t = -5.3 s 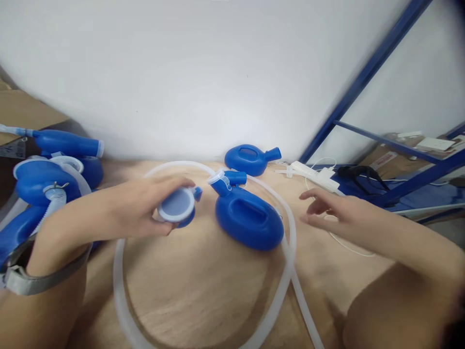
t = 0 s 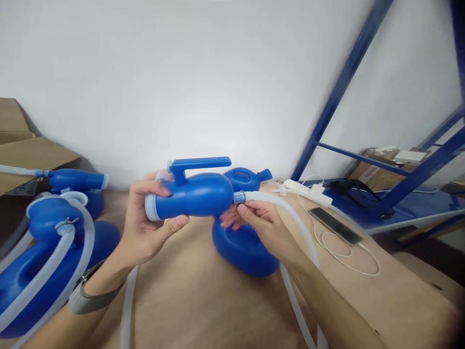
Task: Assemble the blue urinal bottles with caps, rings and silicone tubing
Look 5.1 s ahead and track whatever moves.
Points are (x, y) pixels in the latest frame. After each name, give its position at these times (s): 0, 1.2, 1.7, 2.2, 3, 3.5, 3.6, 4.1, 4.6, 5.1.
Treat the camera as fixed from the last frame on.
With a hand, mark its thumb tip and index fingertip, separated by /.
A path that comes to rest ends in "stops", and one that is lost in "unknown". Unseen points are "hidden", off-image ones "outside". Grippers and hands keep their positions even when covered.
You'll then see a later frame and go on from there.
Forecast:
large blue urinal bottle: (246, 249) (246, 249) (246, 249) (246, 249) (246, 249) (208, 248) (203, 243) (156, 214) (127, 210) (147, 204)
blue receiver cup with handle: (195, 196) (191, 198) (166, 183) (197, 206) (223, 226) (200, 204) (192, 198) (148, 184) (124, 174) (132, 177)
translucent white hose: (126, 334) (119, 341) (115, 344) outside outside hidden hidden (148, 327) (153, 282) (176, 274)
translucent white hose: (299, 315) (299, 315) (299, 315) (299, 315) (299, 315) (299, 315) (299, 315) (299, 315) (304, 330) (300, 289)
left hand: (193, 221)/(168, 197) (188, 215)/(175, 198) (174, 206)/(114, 150) unknown
right hand: (234, 203)/(224, 216) (232, 203)/(225, 219) (259, 200)/(245, 194) (257, 224)/(250, 198) (247, 234)/(262, 237) (216, 224)/(219, 219) (212, 216)/(216, 209) (186, 214)/(189, 203) (279, 275)/(267, 236) (255, 213)/(258, 208)

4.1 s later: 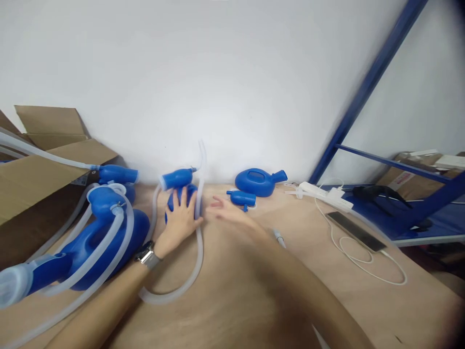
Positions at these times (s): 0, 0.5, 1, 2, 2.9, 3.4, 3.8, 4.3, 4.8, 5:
large blue urinal bottle: (182, 206) (157, 200) (172, 197) stops
blue receiver cup with handle: (178, 178) (158, 169) (163, 172) stops
translucent white hose: (185, 286) (184, 257) (201, 255) (194, 237) stops
translucent white hose: (320, 336) (316, 320) (312, 286) (288, 258) stops
blue receiver cup with handle: (243, 199) (243, 199) (243, 199) (226, 196) (231, 194) (231, 193) (230, 192) (235, 195) (228, 192) (229, 189)
white rim ring: hidden hidden hidden (249, 210) (256, 196) (255, 196) (253, 194) stops
left hand: (199, 215)/(196, 192) (179, 196)/(179, 175) (201, 204)/(206, 208) (223, 204)/(220, 188) (231, 213)/(239, 187) (230, 212)/(239, 187) (232, 210)/(238, 186) (234, 209)/(238, 194) (233, 210)/(237, 187) (234, 208)/(235, 185)
right hand: (206, 208)/(207, 199) (292, 272)/(280, 236) (269, 213)/(272, 209) (249, 214)/(251, 216) (256, 208)/(253, 186) (253, 208)/(250, 184) (251, 206)/(248, 181) (249, 199)/(241, 188) (255, 188)/(241, 185) (259, 187)/(248, 176)

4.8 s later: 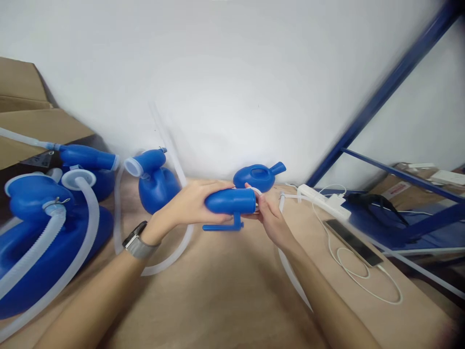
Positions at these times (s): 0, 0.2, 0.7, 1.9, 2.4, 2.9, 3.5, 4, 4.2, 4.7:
blue receiver cup with handle: (231, 202) (229, 197) (235, 205) (215, 201) (202, 194) (202, 203) (181, 205) (191, 208) stops
white rim ring: (256, 198) (255, 196) (261, 204) (229, 200) (214, 193) (215, 202) (194, 201) (204, 206) (206, 206) (206, 210)
left hand: (230, 216)/(237, 188) (231, 213)/(234, 185) (237, 221)/(243, 191) (217, 212)/(216, 194) (206, 202)/(201, 190) (206, 212)/(202, 199) (178, 215)/(183, 201) (188, 218)/(195, 201) (189, 220)/(197, 201) (185, 222)/(196, 206)
right hand: (260, 191)/(240, 184) (265, 191)/(250, 175) (264, 202)/(251, 188) (233, 207)/(233, 197) (226, 206)/(228, 210) (232, 198)/(227, 189) (224, 195)/(227, 193) (250, 178)/(260, 165) (252, 181)/(255, 172) (246, 189)/(247, 180)

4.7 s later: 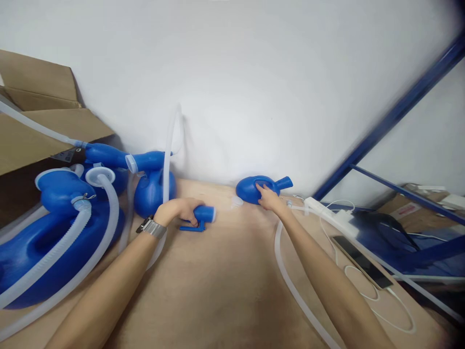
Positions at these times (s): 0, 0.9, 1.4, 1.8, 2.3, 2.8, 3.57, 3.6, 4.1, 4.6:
blue receiver cup with handle: (201, 214) (199, 205) (199, 202) (209, 193) (226, 202) (228, 213) (232, 197) (232, 197) (228, 193) (227, 192)
large blue urinal bottle: (257, 189) (249, 202) stops
white rim ring: (214, 215) (212, 204) (213, 202) (224, 191) (247, 203) (258, 209) (256, 195) (256, 194) (248, 184) (247, 183)
translucent cap with tether: (237, 202) (237, 202) (219, 209) (232, 193) (243, 206) (252, 212) (257, 200) (258, 200) (250, 190) (250, 187)
left hand: (194, 226)/(204, 210) (195, 217)/(197, 201) (197, 216)/(199, 199) (208, 205)/(213, 191) (224, 212)/(227, 204) (235, 218)/(231, 216) (237, 205)/(238, 199) (237, 204)/(238, 198) (234, 198)/(235, 194) (233, 196)/(231, 195)
right hand: (254, 197)/(255, 188) (228, 222)/(229, 210) (219, 225)/(213, 214) (228, 197)/(228, 180) (232, 232)/(236, 188) (227, 251)/(240, 195) (260, 221)/(251, 181) (265, 223)/(256, 181) (257, 199)/(247, 192) (248, 201)/(238, 191)

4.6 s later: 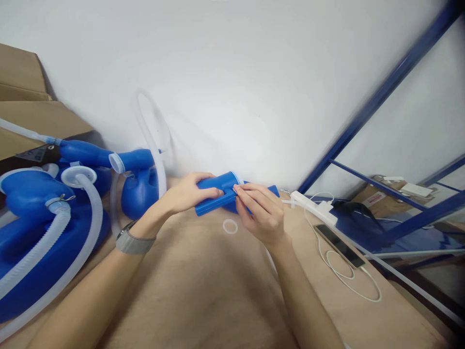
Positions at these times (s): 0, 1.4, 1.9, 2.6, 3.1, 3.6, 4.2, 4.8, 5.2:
blue receiver cup with handle: (218, 187) (213, 172) (217, 174) (206, 167) (215, 172) (219, 173) (228, 176) stops
white rim ring: (238, 178) (229, 162) (233, 165) (222, 158) (233, 162) (237, 163) (253, 161) (252, 161) (246, 160)
translucent cap with tether: (240, 181) (233, 168) (237, 168) (226, 162) (236, 165) (240, 164) (257, 163) (256, 163) (250, 160)
left hand: (224, 191)/(222, 190) (220, 182)/(214, 161) (225, 186)/(217, 161) (217, 173)/(208, 158) (226, 183)/(220, 163) (225, 184)/(220, 157) (230, 186)/(232, 150) (231, 187)/(231, 152) (233, 185)/(228, 152)
right hand: (238, 195)/(229, 185) (237, 188)/(229, 183) (237, 194)/(236, 188) (218, 209)/(220, 212) (250, 186)/(247, 187) (248, 196)/(235, 190) (265, 185)/(248, 195) (256, 194)/(251, 196) (256, 195)/(250, 198)

